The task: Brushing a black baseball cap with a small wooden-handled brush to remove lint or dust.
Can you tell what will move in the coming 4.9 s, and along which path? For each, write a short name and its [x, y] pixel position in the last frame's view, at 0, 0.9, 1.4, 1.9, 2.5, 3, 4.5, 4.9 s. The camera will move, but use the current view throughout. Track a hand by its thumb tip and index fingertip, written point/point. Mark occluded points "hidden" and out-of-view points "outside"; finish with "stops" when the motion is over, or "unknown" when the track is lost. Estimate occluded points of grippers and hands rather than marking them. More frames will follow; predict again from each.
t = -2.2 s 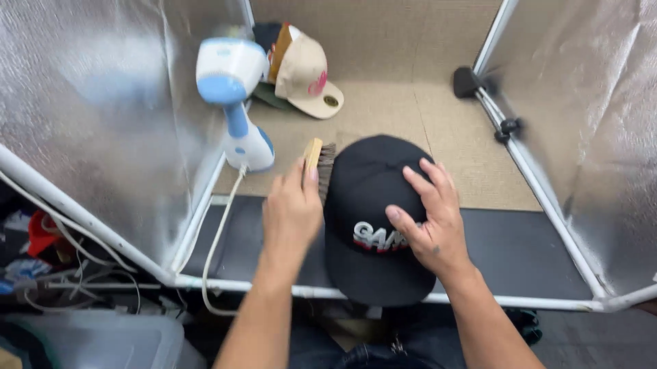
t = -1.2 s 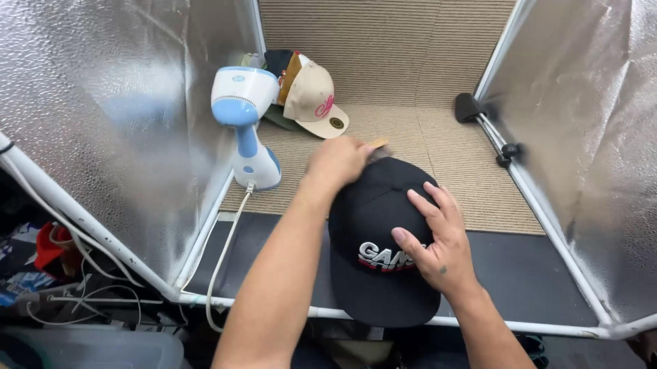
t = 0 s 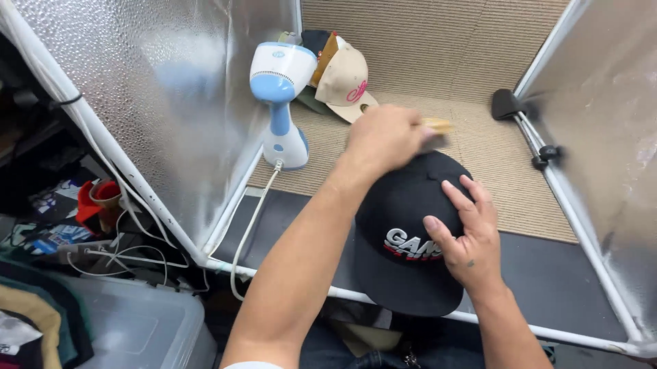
wooden-handled brush: [423, 132] [351, 209] [385, 185] [453, 142] [438, 140] [449, 151] [491, 219] [492, 224]
left hand: [431, 136]/[420, 135] [350, 203]/[345, 197] [386, 205]/[374, 187] [435, 228]/[416, 215] [455, 243]/[439, 209] [455, 242]/[440, 208] [405, 154]/[403, 152] [406, 155]/[403, 153]
right hand: [427, 222]/[448, 187] [426, 224]/[448, 188] [433, 229]/[460, 180] [460, 178]/[458, 155] [444, 145]/[438, 140] [455, 149]/[449, 143] [499, 209]/[490, 204] [495, 212]/[487, 209]

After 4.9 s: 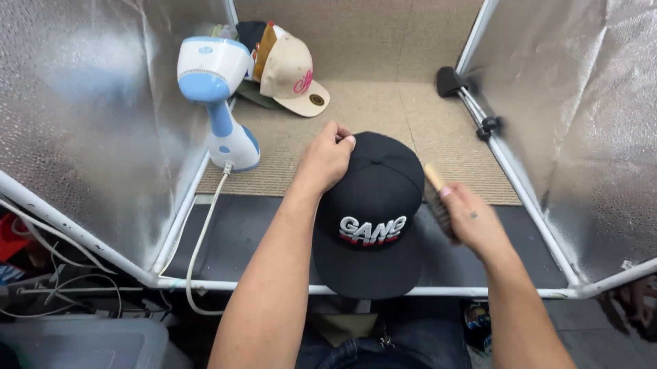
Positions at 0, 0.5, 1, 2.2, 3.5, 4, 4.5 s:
wooden-handled brush: [439, 202] [412, 139] [402, 142] [440, 204] [413, 150] [419, 162] [439, 195]
black GANG baseball cap: [369, 213] [363, 218] [365, 223] [370, 221] [366, 227] [367, 216] [368, 216]
left hand: [350, 144]/[349, 142] [348, 144]/[347, 141] [347, 145]/[338, 144] [344, 146]/[343, 140] [345, 148]/[346, 142] [344, 144]/[345, 139] [386, 186]/[378, 167]
right hand: [439, 190]/[434, 187] [416, 141]/[414, 136] [403, 139]/[399, 142] [444, 195]/[443, 185] [423, 168]/[425, 147] [430, 161]/[429, 150] [441, 179]/[437, 171]

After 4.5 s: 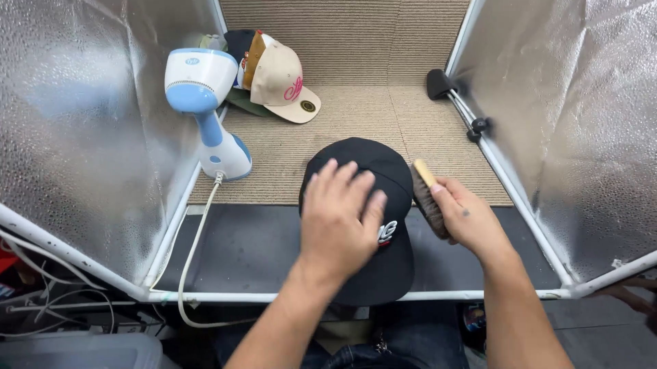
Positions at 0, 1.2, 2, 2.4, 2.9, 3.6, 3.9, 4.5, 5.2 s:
wooden-handled brush: [430, 197] [402, 144] [421, 202] [389, 147] [372, 138] [414, 155] [305, 170] [325, 127] [313, 132]
left hand: [377, 189]/[368, 170] [386, 222]/[378, 196] [386, 221]/[378, 196] [386, 223]/[380, 199] [401, 168]/[348, 127] [409, 174]/[413, 153] [323, 150]/[315, 160] [337, 144]/[330, 137] [313, 150]/[309, 142]
right hand: [431, 180]/[428, 173] [397, 141]/[400, 149] [427, 189]/[425, 179] [403, 148]/[401, 149] [363, 192]/[391, 158] [342, 249]/[364, 213] [344, 242]/[364, 209] [340, 235]/[375, 191] [339, 236]/[374, 187]

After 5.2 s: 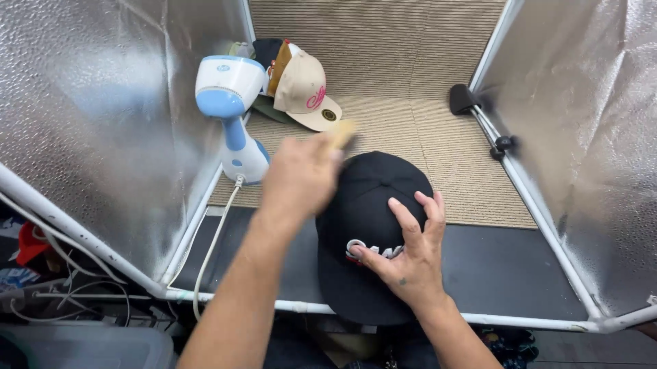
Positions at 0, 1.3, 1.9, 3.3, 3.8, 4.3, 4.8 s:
wooden-handled brush: [334, 141] [367, 178] [357, 158] [399, 151] [408, 165] [374, 163] [342, 197]
left hand: [333, 159]/[329, 152] [364, 200]/[364, 172] [357, 178]/[354, 158] [400, 153]/[392, 148] [396, 165]/[400, 150] [359, 172]/[354, 153] [341, 227]/[322, 193]
right hand: [353, 247]/[392, 201] [367, 248]/[392, 206] [365, 246]/[391, 204] [362, 243]/[393, 202] [361, 241]/[393, 201] [360, 243]/[394, 201] [389, 195]/[403, 184]

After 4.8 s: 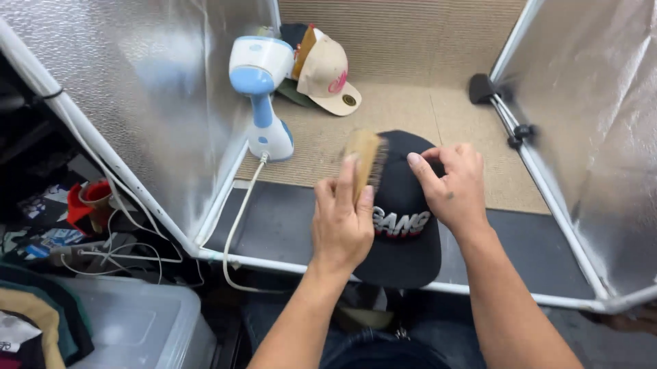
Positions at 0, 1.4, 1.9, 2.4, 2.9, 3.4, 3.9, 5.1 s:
wooden-handled brush: [363, 166] [330, 190] [380, 146] [376, 128] [373, 128] [342, 175] [342, 173] [374, 240]
left hand: [362, 193]/[345, 162] [334, 186]/[325, 179] [375, 168]/[373, 147] [374, 129]/[370, 139] [369, 141]/[366, 133] [343, 196]/[330, 169] [350, 202]/[321, 171] [352, 236]/[368, 228]
right hand: [407, 167]/[420, 158] [418, 149]/[407, 139] [377, 227]/[393, 196] [382, 222]/[394, 198] [381, 222]/[393, 198] [407, 135]/[402, 128] [396, 133]/[386, 132] [393, 133]/[386, 130]

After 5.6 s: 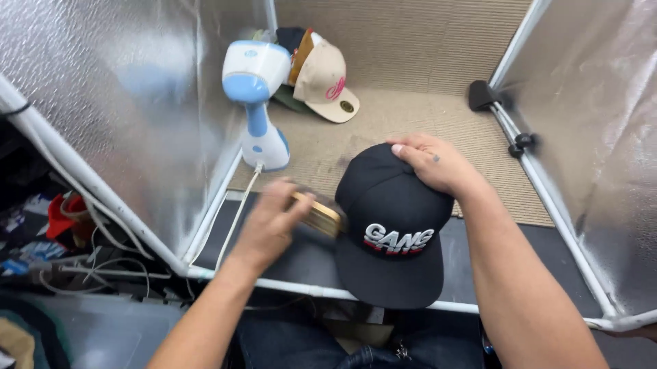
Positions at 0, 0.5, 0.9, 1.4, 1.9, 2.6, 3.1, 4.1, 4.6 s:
wooden-handled brush: [313, 211] [377, 190] [361, 185] [343, 183] [387, 163] [387, 186] [429, 145] [447, 155] [468, 201]
left hand: [305, 210]/[316, 200] [378, 219]/[353, 173] [368, 212]/[350, 179] [348, 204]/[334, 179] [384, 183]/[374, 154] [379, 183]/[344, 167] [427, 227]/[412, 196] [396, 166]/[378, 169] [398, 146]/[402, 138]
right hand: [396, 145]/[388, 142] [395, 142]/[389, 142] [396, 144]/[389, 141] [402, 141]/[392, 137] [406, 138]/[398, 143] [411, 195]/[405, 170] [424, 129]/[436, 140] [440, 134]/[441, 147] [470, 203]/[483, 187]

